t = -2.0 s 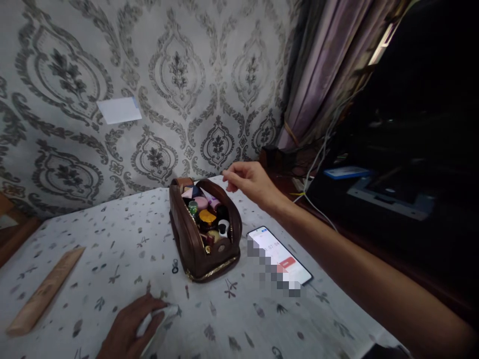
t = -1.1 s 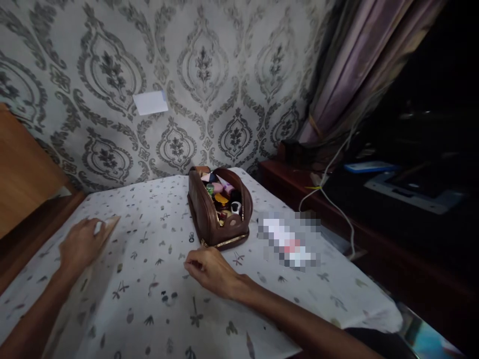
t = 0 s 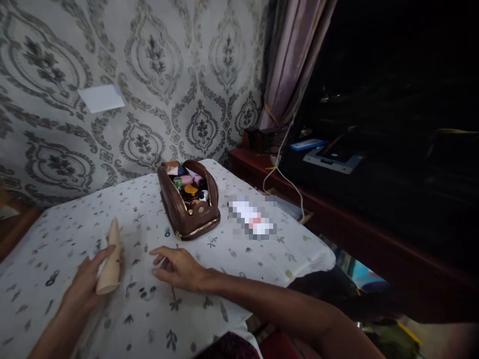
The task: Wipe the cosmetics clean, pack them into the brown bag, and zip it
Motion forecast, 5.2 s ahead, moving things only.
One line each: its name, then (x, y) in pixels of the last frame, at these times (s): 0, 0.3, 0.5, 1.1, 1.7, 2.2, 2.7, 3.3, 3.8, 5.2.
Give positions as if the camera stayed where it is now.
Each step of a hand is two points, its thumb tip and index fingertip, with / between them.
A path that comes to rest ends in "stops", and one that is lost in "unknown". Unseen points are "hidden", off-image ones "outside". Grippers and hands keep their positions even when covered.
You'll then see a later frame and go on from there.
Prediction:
beige cosmetic tube: (112, 259) (131, 268) (130, 274) (136, 267) (136, 264) (134, 263) (135, 259) (128, 264) (127, 269) (128, 283)
white wipe: (104, 254) (117, 258) (117, 270) (125, 259) (143, 256) (108, 258) (124, 251) (150, 262) hidden (113, 283)
left hand: (123, 246)/(120, 252) (130, 255)/(119, 248) (128, 266)/(115, 254) (124, 265)/(131, 255) (143, 255)/(146, 253) (110, 251)/(114, 255) (125, 252)/(131, 249) (147, 259)/(150, 257) (111, 259)/(114, 263) (116, 278)/(119, 278)
right hand: (151, 277)/(146, 257) (118, 320)/(126, 252) (130, 310)/(125, 261) (161, 271)/(155, 259) (160, 270)/(158, 263) (160, 268)/(156, 258) (153, 263)/(154, 250) (160, 267)/(153, 243) (158, 272)/(148, 262) (156, 282)/(155, 273)

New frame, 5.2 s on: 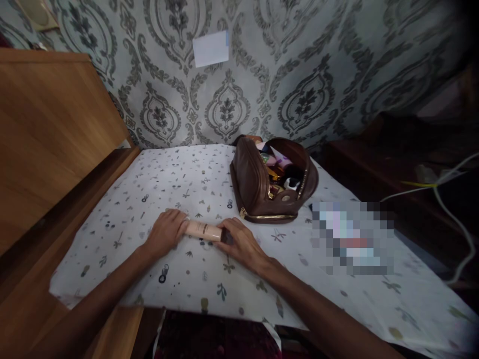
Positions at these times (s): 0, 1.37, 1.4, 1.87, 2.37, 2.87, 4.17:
beige cosmetic tube: (198, 230) (189, 233) (189, 233) (189, 218) (191, 206) (202, 191) (204, 200)
white wipe: (184, 223) (175, 219) (175, 218) (162, 197) (178, 200) (197, 204) (174, 197)
left hand: (188, 221)/(187, 222) (178, 219)/(174, 223) (177, 218)/(172, 223) (160, 181)/(164, 192) unknown
right hand: (216, 242)/(218, 234) (213, 247)/(212, 233) (212, 247)/(211, 232) (214, 238)/(211, 225) (201, 216)/(204, 226) (207, 212)/(206, 209) (219, 217)/(224, 202)

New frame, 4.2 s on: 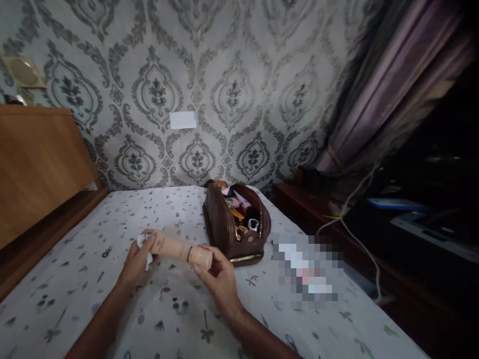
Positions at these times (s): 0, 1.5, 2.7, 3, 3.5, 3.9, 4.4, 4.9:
beige cosmetic tube: (177, 248) (181, 293) (233, 268) (233, 279) (252, 272) (287, 246) (291, 215) (264, 203)
white wipe: (144, 247) (173, 269) (194, 284) (200, 237) (249, 271) (197, 252) (200, 250) (200, 250)
left hand: (160, 235)/(157, 236) (176, 265)/(177, 259) (212, 280)/(205, 268) (198, 232)/(192, 237) (227, 272)/(241, 266) (194, 256)/(194, 235) (246, 226)/(244, 230) (242, 226)/(244, 226)
right hand: (192, 267)/(197, 248) (168, 319)/(180, 293) (249, 241)/(246, 225) (243, 290)/(245, 284) unknown

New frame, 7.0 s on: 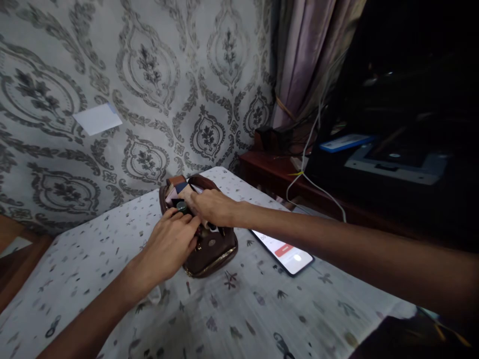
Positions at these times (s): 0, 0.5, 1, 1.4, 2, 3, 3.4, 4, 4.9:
beige cosmetic tube: (191, 199) (196, 204) (200, 206) stops
lip gloss with red cap: hidden (194, 220) (191, 209) (201, 209) (210, 201) (221, 172) (221, 174) (228, 174) (218, 183)
pink tube with round cap: (203, 195) (203, 195) (203, 195) (203, 195) (203, 195) hidden hidden (205, 189) (193, 188)
left hand: (194, 234)/(197, 234) (192, 223)/(193, 227) (192, 213)/(193, 215) (182, 195)/(182, 195) (182, 200)/(184, 204) (205, 195)/(207, 196) (209, 194)/(209, 194) (206, 190)/(205, 191) (191, 190)/(193, 186)
right hand: (200, 218)/(190, 205) (201, 217)/(192, 213) (192, 221)/(184, 213) (199, 215)/(197, 213) (209, 201)/(205, 194) (219, 171)/(222, 164) (220, 173)/(223, 166) (226, 173)/(229, 166) (219, 171)/(218, 174)

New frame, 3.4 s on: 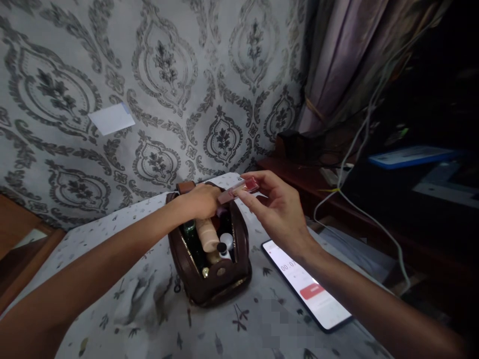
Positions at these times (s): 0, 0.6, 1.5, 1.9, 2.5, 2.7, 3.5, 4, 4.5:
lip gloss with red cap: (237, 190) (245, 191) (232, 200) (231, 218) (230, 220) (238, 220) hidden hidden hidden
pink tube with round cap: hidden (216, 201) (201, 202) (207, 208) (206, 213) (209, 220) (221, 224) stops
left hand: (220, 208)/(219, 207) (217, 205)/(215, 206) (198, 205)/(201, 199) (203, 211)/(199, 210) (203, 219)/(202, 213) (194, 224)/(190, 225) (193, 235)/(194, 243) (196, 256)/(185, 259) unknown
right hand: (236, 190)/(240, 181) (244, 191)/(247, 181) (234, 185)/(233, 188) (211, 193)/(223, 202) (203, 201)/(210, 205) (199, 212)/(208, 210) (212, 219)/(210, 217) (212, 219)/(211, 215) (214, 216)/(212, 213)

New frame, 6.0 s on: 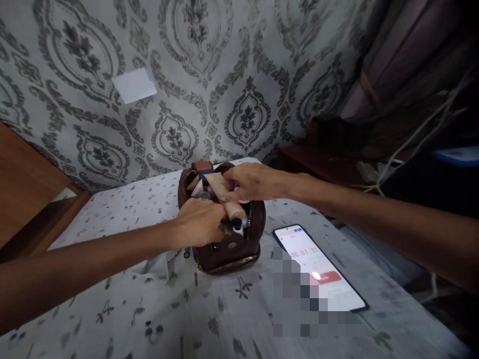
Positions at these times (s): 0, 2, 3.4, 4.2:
left hand: (228, 234)/(216, 231) (218, 225)/(217, 233) (218, 229)/(232, 222) (217, 225)/(228, 225)

